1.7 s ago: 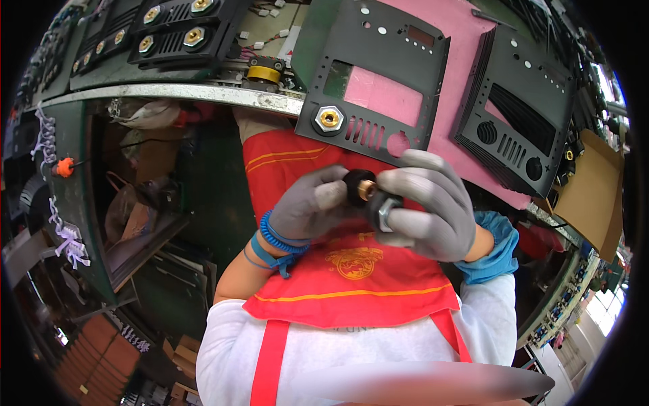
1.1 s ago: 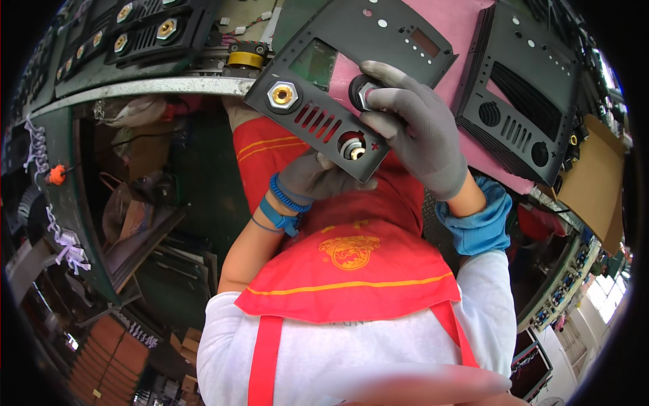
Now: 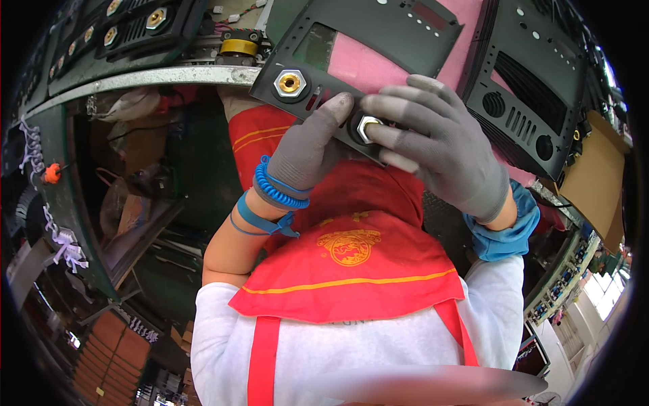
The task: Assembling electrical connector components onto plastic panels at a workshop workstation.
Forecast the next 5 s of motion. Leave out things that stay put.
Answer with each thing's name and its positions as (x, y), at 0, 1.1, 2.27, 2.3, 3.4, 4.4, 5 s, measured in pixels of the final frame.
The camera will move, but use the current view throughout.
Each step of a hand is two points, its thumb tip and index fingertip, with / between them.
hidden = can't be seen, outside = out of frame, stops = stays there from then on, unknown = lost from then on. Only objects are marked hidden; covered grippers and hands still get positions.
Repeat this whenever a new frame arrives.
black plastic front panel: (360, 61) (367, 63) (368, 72) (369, 72) (362, 74) (362, 67) (245, 0)
black and brass connector socket: (367, 129) (386, 131) (382, 138) (382, 137) (358, 151) (372, 139) (301, 56)
black collar with hex nut: (367, 128) (382, 130) (381, 138) (381, 137) (358, 151) (368, 140) (301, 56)
left hand: (335, 98)/(366, 101) (356, 111)/(370, 105) (347, 113)/(368, 112) (349, 116)/(367, 114) (327, 110)/(363, 107) (333, 108)/(357, 113) (246, 60)/(242, 27)
right hand: (385, 160)/(376, 127) (395, 166)/(429, 151) (422, 139)/(417, 115) (429, 136)/(426, 110) (412, 136)/(385, 115) (384, 164)/(370, 133) (233, 107)/(203, 45)

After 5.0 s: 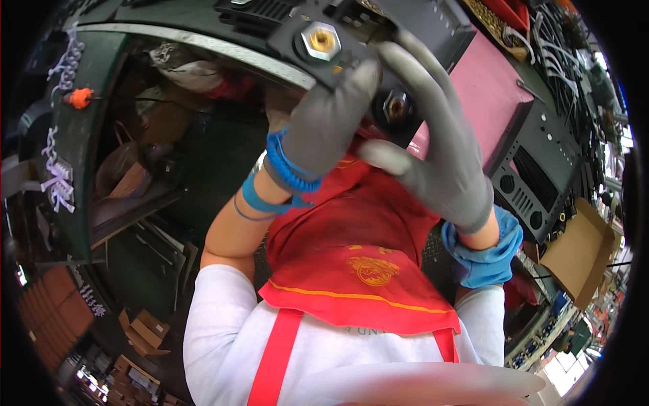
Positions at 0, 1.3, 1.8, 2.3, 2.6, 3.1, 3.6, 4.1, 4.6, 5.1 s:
black plastic front panel: (380, 46) outside stops
black plastic front panel: (534, 167) (541, 169) (541, 165) (460, 93) (455, 97) (457, 103) (457, 103) (457, 103) (457, 103) (453, 76)
stack of black plastic panels: (530, 170) (535, 171) (535, 166) (452, 94) (447, 98) (459, 101) stops
black and brass connector socket: (396, 107) outside outside outside outside outside outside outside outside hidden
black collar with hex nut: (396, 107) outside outside outside outside outside outside outside outside hidden
black and brass connector socket: hidden hidden hidden (557, 220) (560, 240) (497, 181) (456, 173) (432, 174) (410, 174) (366, 144)
black collar with hex nut: hidden hidden hidden hidden hidden hidden (450, 177) (432, 179) (415, 181) (398, 138)
left hand: (374, 94)/(377, 67) (495, 212)/(535, 183) (501, 218)/(534, 177) (419, 169)/(450, 124) (413, 173)/(453, 126) (463, 210)/(483, 179) (436, 195)/(441, 163) (421, 191)/(428, 176) (395, 175)/(416, 167) (343, 148)/(372, 132)
right hand: (370, 125)/(377, 71) (556, 233)/(565, 219) (545, 225)/(556, 226) (549, 220)/(559, 232) (557, 231)/(574, 239) (476, 196)/(514, 163) (444, 203)/(477, 168) (437, 252)/(431, 254) (415, 210)/(437, 184) (405, 137)/(422, 112)

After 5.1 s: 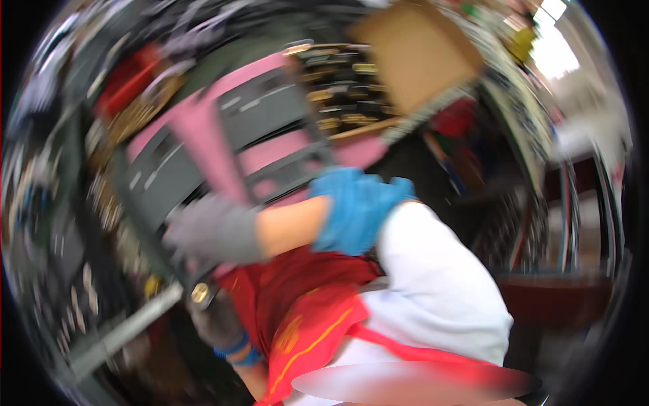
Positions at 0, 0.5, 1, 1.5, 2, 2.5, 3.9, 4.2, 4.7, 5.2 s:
black plastic front panel: (167, 193) (174, 214) (170, 213) (163, 207) (160, 204) (162, 203) (181, 221) stops
black and brass connector socket: (202, 294) (185, 296) (187, 295) hidden hidden hidden (182, 293) stops
black collar with hex nut: (199, 280) (184, 267) (183, 291) hidden hidden hidden (182, 293) stops
black and brass connector socket: hidden hidden hidden hidden hidden hidden hidden (271, 141) (216, 259) (207, 300)
left hand: (197, 316)/(195, 285) (180, 310)/(179, 290) (166, 305)/(178, 279) (165, 304)/(178, 277) (166, 302)/(179, 271) (169, 304)/(183, 272) (152, 289)/(149, 281) (136, 305)/(129, 294) (243, 280)/(206, 281) (232, 310)/(203, 299)
right hand: (202, 266)/(186, 244) (193, 278)/(180, 262) (184, 291)/(170, 279) (188, 292)/(183, 284) (189, 305)/(184, 286) (171, 305)/(181, 281) (331, 92)/(334, 75) (299, 132)/(255, 134) (214, 234)/(204, 239) (219, 290)/(201, 274)

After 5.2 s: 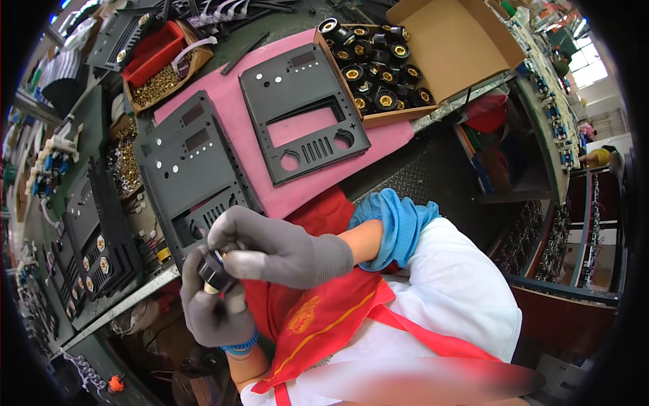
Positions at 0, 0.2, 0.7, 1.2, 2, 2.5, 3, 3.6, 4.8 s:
black plastic front panel: (193, 193) (193, 193) (193, 193) (193, 193) (211, 215) (211, 214) (192, 192) (173, 182) (172, 179)
black and brass connector socket: (215, 272) (232, 283) (220, 272) (252, 289) (262, 245) (253, 248) hidden hidden hidden
black collar with hex nut: (222, 264) (222, 266) (221, 270) (227, 260) (214, 208) (250, 248) hidden hidden hidden
left hand: (240, 284)/(212, 271) (195, 294)/(204, 259) (196, 293)/(212, 251) (234, 306)/(251, 279) (240, 259)/(263, 232) (222, 257)/(246, 225) (211, 260)/(226, 235) (214, 243)/(202, 224) (226, 243)/(225, 229)
right hand: (228, 262)/(212, 245) (246, 286)/(229, 293) (235, 266)/(212, 253) (242, 275)/(225, 264) (231, 216)/(222, 206) (270, 251)/(255, 244) (232, 262)/(223, 253) (188, 241)/(197, 229) (198, 231)/(207, 224)

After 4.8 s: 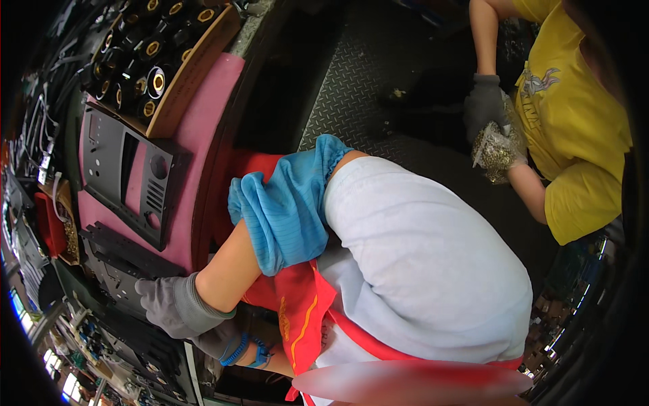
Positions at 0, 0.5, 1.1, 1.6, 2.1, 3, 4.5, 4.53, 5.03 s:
black plastic front panel: (132, 279) (130, 281) (143, 286) (154, 291) (154, 310) (139, 358) (126, 351) stops
black and brass connector socket: hidden hidden hidden (190, 289) (189, 307) (139, 360) hidden hidden hidden
black collar with hex nut: hidden hidden hidden (186, 298) (189, 307) (139, 360) hidden hidden hidden
left hand: (198, 287)/(193, 272) (196, 278)/(194, 262) (193, 316)/(184, 288) (181, 302)/(176, 283) (197, 325)/(208, 313) (135, 368)/(136, 375) (182, 328)/(169, 333) (180, 329)/(168, 332) (187, 345)/(171, 317)
right hand: (168, 305)/(169, 294) (183, 310)/(150, 306) (202, 311)/(199, 311) (195, 293)/(176, 300) (183, 13)/(178, 1) (180, 1)/(151, 1) (149, 319)/(167, 318) (153, 326)/(163, 322) (206, 364)/(202, 364)

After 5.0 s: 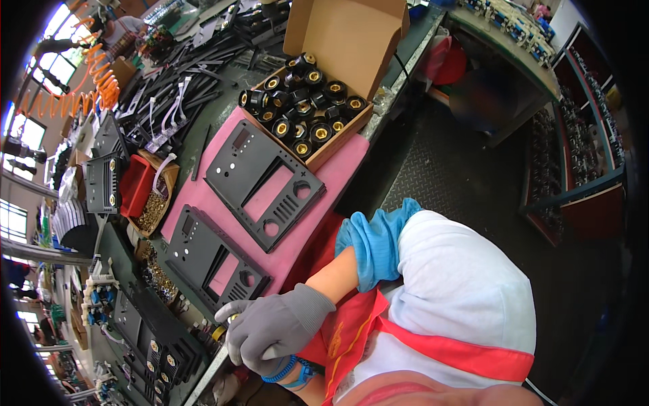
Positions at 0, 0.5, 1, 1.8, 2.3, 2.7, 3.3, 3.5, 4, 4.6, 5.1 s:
black plastic front panel: (215, 264) (215, 264) (215, 264) (235, 276) (226, 268) (222, 273) (222, 267) stops
black and brass connector socket: (240, 325) (249, 328) (257, 330) (268, 308) (263, 326) hidden hidden hidden hidden hidden hidden
black collar with hex nut: (239, 321) (245, 327) (219, 309) (247, 294) (254, 326) hidden hidden hidden hidden hidden hidden
left hand: (232, 349)/(227, 320) (245, 336)/(241, 312) (253, 346)/(253, 325) (266, 330)/(266, 306) (251, 335)/(255, 310) (242, 342)/(248, 322) (241, 336)/(247, 318) (242, 337)/(247, 318) (242, 338)/(245, 314) (244, 338)/(250, 318) (243, 341)/(244, 317)
right hand: (259, 361)/(256, 359) (257, 339)/(244, 327) (235, 312)/(221, 307) (261, 296)/(249, 290) (271, 319)/(255, 323) (266, 325)/(263, 322) (268, 318)/(264, 316) (261, 322)/(259, 319) (255, 323)/(250, 318) (261, 327)/(260, 312) (250, 340)/(250, 325)

